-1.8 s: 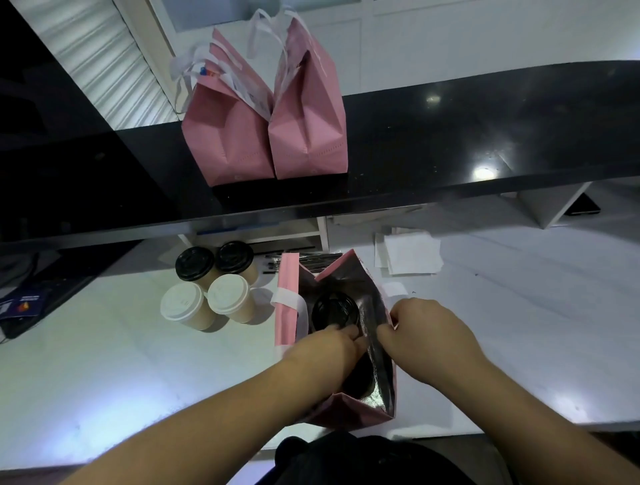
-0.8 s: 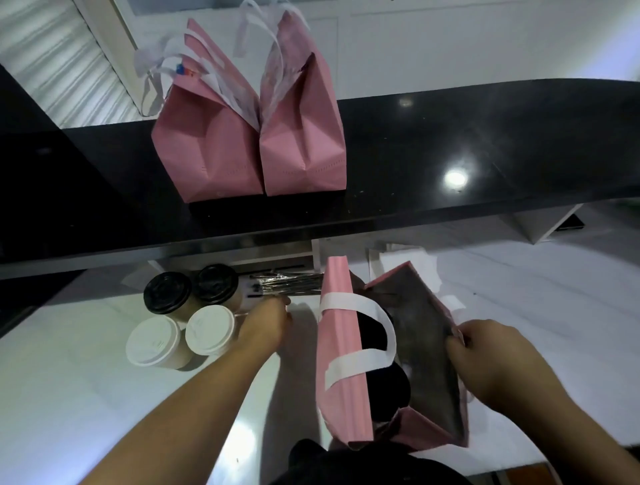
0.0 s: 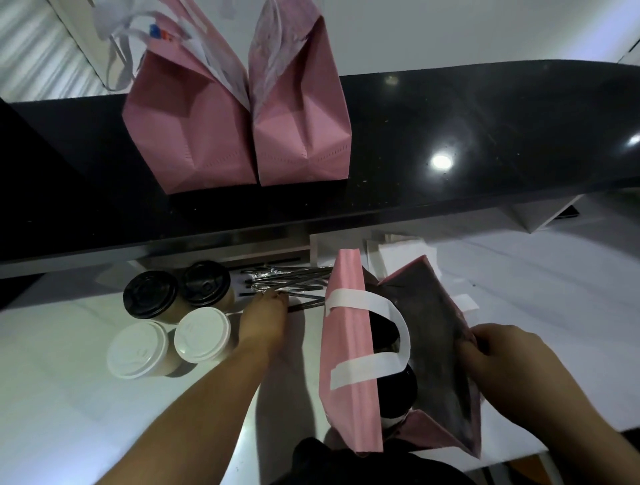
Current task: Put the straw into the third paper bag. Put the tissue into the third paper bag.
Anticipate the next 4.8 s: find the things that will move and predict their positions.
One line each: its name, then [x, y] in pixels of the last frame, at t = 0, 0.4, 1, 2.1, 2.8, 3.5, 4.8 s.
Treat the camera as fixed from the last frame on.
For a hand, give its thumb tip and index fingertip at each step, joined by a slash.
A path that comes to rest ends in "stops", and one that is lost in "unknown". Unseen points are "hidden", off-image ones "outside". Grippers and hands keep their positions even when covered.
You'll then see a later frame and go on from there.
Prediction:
pink patterned bag with white handles: [398, 358] [399, 356] [395, 368] [419, 375] [408, 382] [392, 391] [373, 375]
wrapped black straws: [302, 305] [305, 312] [301, 327] hidden hidden hidden hidden
left hand: [273, 309]/[282, 297] [279, 320]/[290, 314] [281, 356]/[290, 361] [434, 350]/[422, 378] [403, 391]/[358, 355] [300, 335]/[307, 348] [309, 302]/[317, 304]
right hand: [457, 336]/[463, 369] [457, 336]/[469, 373] [448, 343]/[473, 378] [473, 345]/[490, 375] [424, 307]/[429, 274] [433, 308]/[438, 315] [396, 287]/[397, 272]

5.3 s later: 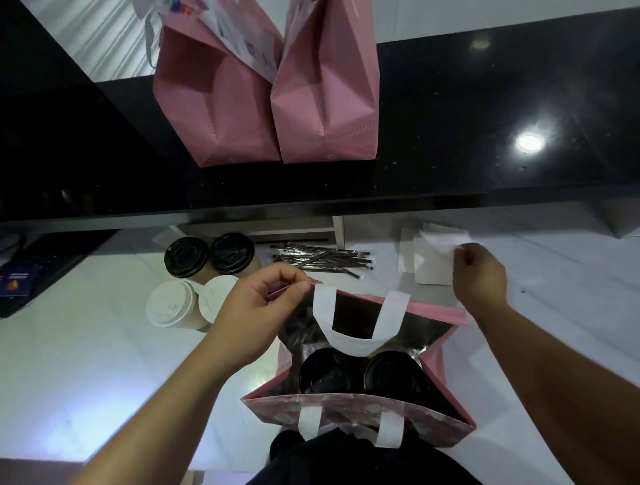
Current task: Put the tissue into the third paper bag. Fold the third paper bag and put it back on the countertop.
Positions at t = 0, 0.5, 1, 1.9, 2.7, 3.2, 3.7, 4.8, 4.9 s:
pink patterned bag with white handles: [362, 366] [358, 362] [360, 363] [361, 363] [359, 374] [359, 391] [348, 395] [353, 407] [356, 404]
white tissue: [441, 258] [444, 250] [444, 250] [445, 250] [511, 256] [403, 392] [345, 349] [347, 377] hidden
left hand: [303, 279]/[312, 282] [307, 281]/[313, 284] [304, 281]/[313, 285] [304, 280]/[311, 284] [303, 282]/[310, 283] [304, 278]/[310, 285] [296, 280]/[307, 280] [281, 416]/[291, 372] [280, 395]/[298, 374]
right hand: [465, 249]/[457, 260] [424, 280]/[431, 268] [430, 269]/[431, 271] [434, 275]/[432, 274] [569, 227]/[559, 233] [420, 336]/[415, 330] [359, 348]/[347, 336] [431, 438]/[413, 379] [428, 416]/[409, 379]

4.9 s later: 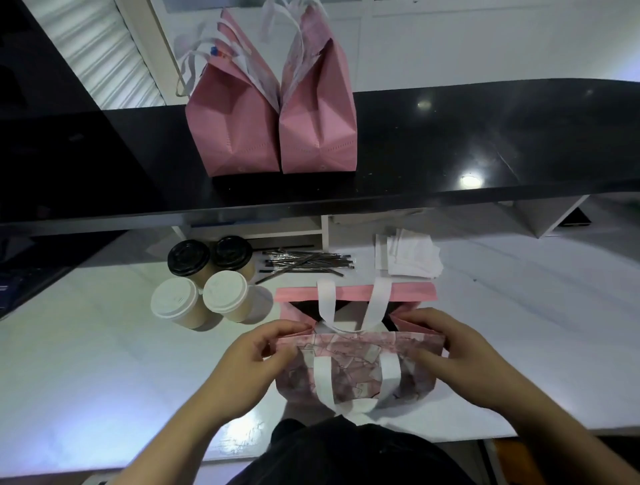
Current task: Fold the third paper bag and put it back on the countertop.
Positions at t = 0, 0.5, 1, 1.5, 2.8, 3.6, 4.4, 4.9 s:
pink patterned bag with white handles: [356, 346] [355, 345] [354, 352] [354, 353] [355, 352] [354, 341] [464, 180] [409, 98]
left hand: [293, 346]/[308, 326] [304, 333]/[283, 265] [294, 340]/[301, 328] [304, 332]/[319, 319] [299, 317]/[305, 309] [298, 301]/[307, 294] [407, 233]/[419, 197] [415, 142]/[388, 106]
right hand: [412, 350]/[395, 320] [409, 327]/[411, 288] [418, 331]/[416, 319] [412, 326]/[403, 314] [424, 318]/[417, 312] [401, 312]/[392, 305] [546, 101]/[547, 131] [452, 26]/[454, 40]

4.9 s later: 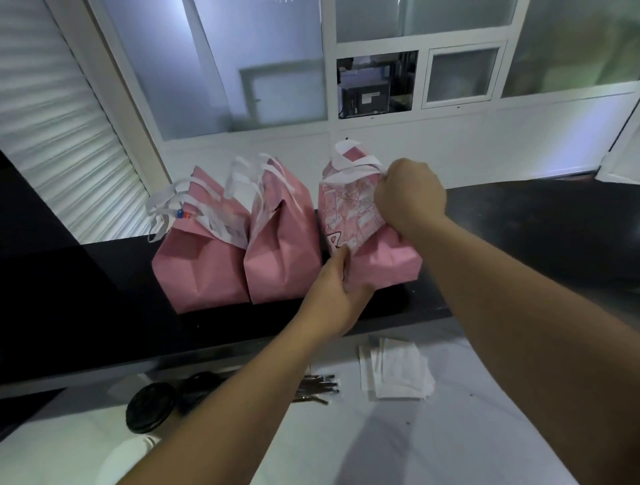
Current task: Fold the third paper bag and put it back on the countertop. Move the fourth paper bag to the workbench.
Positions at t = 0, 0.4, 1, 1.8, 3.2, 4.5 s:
left hand: [372, 283]/[344, 244] [367, 274]/[346, 242] [384, 351]/[359, 303] outside unknown
right hand: [389, 180]/[391, 192] [374, 185]/[378, 198] [409, 295]/[417, 286] outside unknown

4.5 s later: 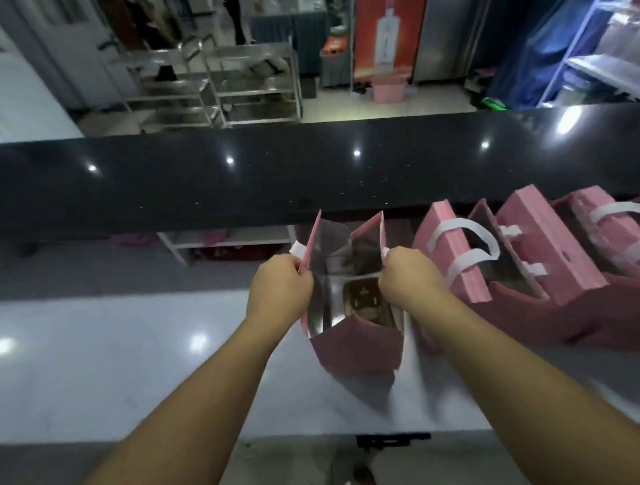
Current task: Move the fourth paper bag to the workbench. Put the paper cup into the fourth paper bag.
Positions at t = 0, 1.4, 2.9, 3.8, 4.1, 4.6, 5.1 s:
pink foil-lined bag with white handles: [352, 300] outside hidden hidden hidden hidden hidden
right hand: [395, 274]/[390, 273] outside unknown

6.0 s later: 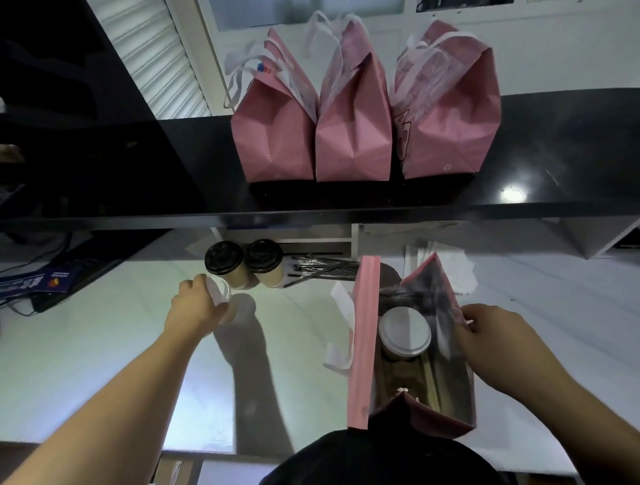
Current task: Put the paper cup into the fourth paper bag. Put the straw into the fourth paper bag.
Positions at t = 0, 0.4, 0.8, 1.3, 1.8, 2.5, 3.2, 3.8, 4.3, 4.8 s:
pink foil-lined bag with white handles: [408, 348] [413, 349] [422, 360] [418, 357] [409, 356] [425, 335] [429, 330] stops
paper cup with white lid: [215, 296] [255, 257] [446, 336] [427, 393] [423, 405] [425, 377] stops
wrapped black straw: hidden hidden hidden hidden hidden hidden [336, 278] [335, 285] [343, 292] [344, 298]
left hand: [227, 306]/[204, 284] [262, 281]/[233, 223] [447, 360]/[471, 293] [411, 388]/[438, 354] [412, 408]/[441, 374] [326, 241]/[331, 243] [298, 283]/[306, 278] [314, 283]/[317, 283] [328, 289]/[339, 282] [332, 294]/[338, 292]
right hand: [448, 307]/[458, 341] [455, 324]/[455, 339] [472, 327]/[473, 350] [478, 338]/[491, 359] [475, 339]/[481, 353] [484, 307]/[492, 338] [474, 311]/[482, 334] [475, 313]/[485, 337] [473, 314]/[491, 337] [471, 312]/[485, 336]

